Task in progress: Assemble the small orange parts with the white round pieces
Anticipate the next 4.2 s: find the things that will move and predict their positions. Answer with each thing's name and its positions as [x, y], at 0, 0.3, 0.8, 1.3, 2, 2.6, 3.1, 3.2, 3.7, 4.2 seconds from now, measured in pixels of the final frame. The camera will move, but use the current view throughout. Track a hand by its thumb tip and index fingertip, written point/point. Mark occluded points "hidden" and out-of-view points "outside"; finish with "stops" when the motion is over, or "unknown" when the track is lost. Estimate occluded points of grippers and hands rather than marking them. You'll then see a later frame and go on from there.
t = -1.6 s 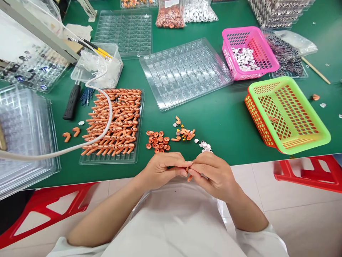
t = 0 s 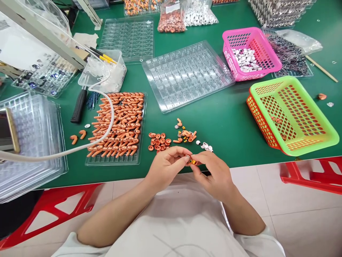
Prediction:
orange earbud shell assembly: [192, 161] [190, 161] [190, 160] [191, 159] [188, 163] [195, 166] [199, 168] [199, 168] [194, 164] [197, 162]
left hand: [192, 157]/[191, 156] [189, 157]/[190, 156] [189, 158]/[189, 156] [191, 157]/[192, 154] [188, 158]/[189, 158] [194, 170]/[197, 168] [200, 170]/[202, 171] [200, 169]/[203, 171] [190, 162]/[194, 161] [195, 163]/[195, 163]
right hand: [195, 165]/[190, 160] [193, 164]/[189, 160] [193, 164]/[189, 160] [194, 163]/[192, 158] [191, 166]/[188, 163] [197, 166]/[196, 164] [201, 168]/[198, 165] [201, 167]/[198, 166] [194, 168]/[191, 163] [200, 166]/[197, 159]

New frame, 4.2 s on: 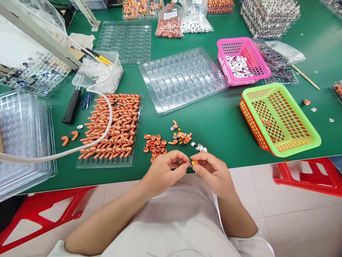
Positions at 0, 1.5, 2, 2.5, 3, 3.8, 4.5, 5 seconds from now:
orange earbud shell assembly: [192, 163] [189, 169] [189, 167] [189, 157] [191, 155] [191, 160] [189, 164] [189, 160]
left hand: [190, 165]/[189, 164] [188, 169]/[192, 168] [187, 167]/[191, 164] [189, 159]/[191, 154] [193, 159]/[191, 156] [192, 160]/[193, 158] [190, 162]/[190, 161] [188, 162]/[192, 158]
right hand: [194, 167]/[192, 161] [192, 166]/[194, 169] [193, 163]/[195, 166] [194, 160]/[192, 159] [195, 160]/[193, 158] [195, 161]/[193, 161] [194, 162]/[190, 162] [193, 160]/[191, 164]

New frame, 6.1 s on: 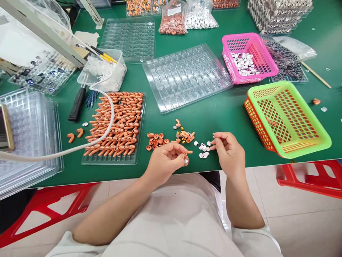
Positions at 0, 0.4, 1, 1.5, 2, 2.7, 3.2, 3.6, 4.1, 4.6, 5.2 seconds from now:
orange earbud shell assembly: [186, 156] [186, 154] [190, 154] [193, 154] [193, 154] [193, 154] [195, 164] [197, 166] [196, 166] [194, 165] [193, 163]
small white round piece: [208, 148] [198, 163] hidden hidden hidden hidden hidden hidden hidden hidden hidden
left hand: [186, 157]/[187, 154] [186, 157]/[187, 154] [186, 157]/[189, 157] [188, 157]/[193, 155] [190, 156]/[194, 153] [189, 159]/[199, 155] [196, 168]/[195, 163] [195, 170]/[198, 167] [194, 170]/[197, 168] [187, 166]/[195, 166] [185, 166]/[196, 164]
right hand: [217, 138]/[213, 136] [204, 165]/[200, 160] [192, 164]/[192, 159] [194, 163]/[196, 155] [195, 162]/[191, 156] [197, 162]/[193, 153] [199, 169]/[198, 160] [200, 169]/[198, 162] [198, 171]/[198, 162] [197, 168]/[195, 160] [194, 169]/[192, 159]

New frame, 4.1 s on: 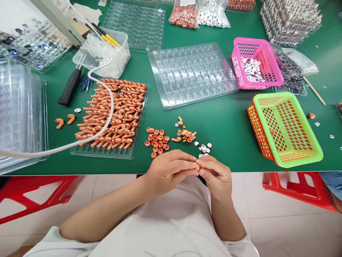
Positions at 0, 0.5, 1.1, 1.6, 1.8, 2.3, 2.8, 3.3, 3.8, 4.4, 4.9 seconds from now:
orange earbud shell assembly: [197, 167] [195, 166] [194, 165] [194, 163] [194, 163] [193, 164] [191, 161] [193, 164] [189, 170] [189, 171] [191, 162]
left hand: [195, 171]/[199, 170] [188, 166]/[197, 167] [186, 166]/[198, 166] [184, 168]/[200, 164] [183, 168]/[198, 163] [183, 170]/[200, 164] [181, 167]/[195, 162] [190, 163]/[191, 153] [190, 172]/[185, 171] [193, 170]/[188, 168] [193, 166]/[193, 165]
right hand: [198, 172]/[200, 164] [197, 170]/[198, 162] [195, 170]/[195, 160] [196, 168]/[194, 161] [195, 169]/[192, 161] [194, 169]/[191, 162] [193, 167]/[189, 160] [197, 168]/[196, 160] [196, 173]/[190, 167] [197, 172]/[189, 167] [199, 169]/[197, 160]

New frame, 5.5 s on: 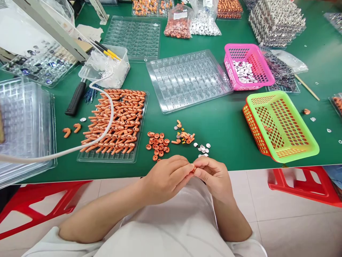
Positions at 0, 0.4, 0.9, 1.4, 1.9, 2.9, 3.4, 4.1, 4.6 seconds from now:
orange earbud shell assembly: [193, 170] [194, 166] [194, 166] [196, 167] [199, 163] [195, 166] [194, 168] [195, 162] [195, 164]
left hand: [190, 175]/[197, 173] [188, 169]/[198, 168] [193, 171]/[196, 169] [193, 170]/[191, 167] [191, 165]/[186, 163] [194, 176]/[195, 157] [196, 179]/[195, 161] [197, 179]/[195, 152] [188, 168]/[193, 168]
right hand: [195, 171]/[194, 168] [195, 168]/[195, 166] [196, 170]/[195, 168] [197, 171]/[192, 169] [189, 171]/[187, 154] [193, 172]/[187, 162] [194, 175]/[187, 164] [193, 168]/[189, 160] [190, 169]/[187, 162]

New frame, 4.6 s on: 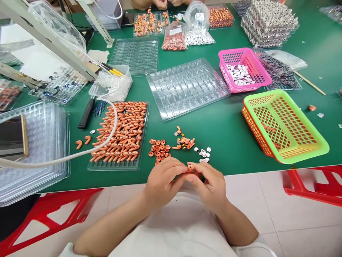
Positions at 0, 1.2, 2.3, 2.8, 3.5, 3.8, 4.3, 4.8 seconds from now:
orange earbud shell assembly: [191, 168] [64, 171] [77, 166] stops
orange earbud shell assembly: [191, 143] [191, 143] [191, 143] [191, 143] [190, 142] [194, 140] [181, 183] [183, 177]
left hand: [188, 173]/[192, 173] [85, 171]/[87, 168] [89, 162]/[80, 159] [174, 162]/[178, 159] [184, 154]/[190, 149] [185, 152]/[188, 143] [182, 174]/[184, 176] [186, 174]/[184, 175]
right hand: [189, 174]/[186, 167] [191, 171]/[186, 167] [211, 162]/[208, 158] [199, 149]/[195, 148] [196, 141]/[194, 144] [202, 145]/[199, 145] [189, 184]/[187, 184] [187, 189]/[185, 176]

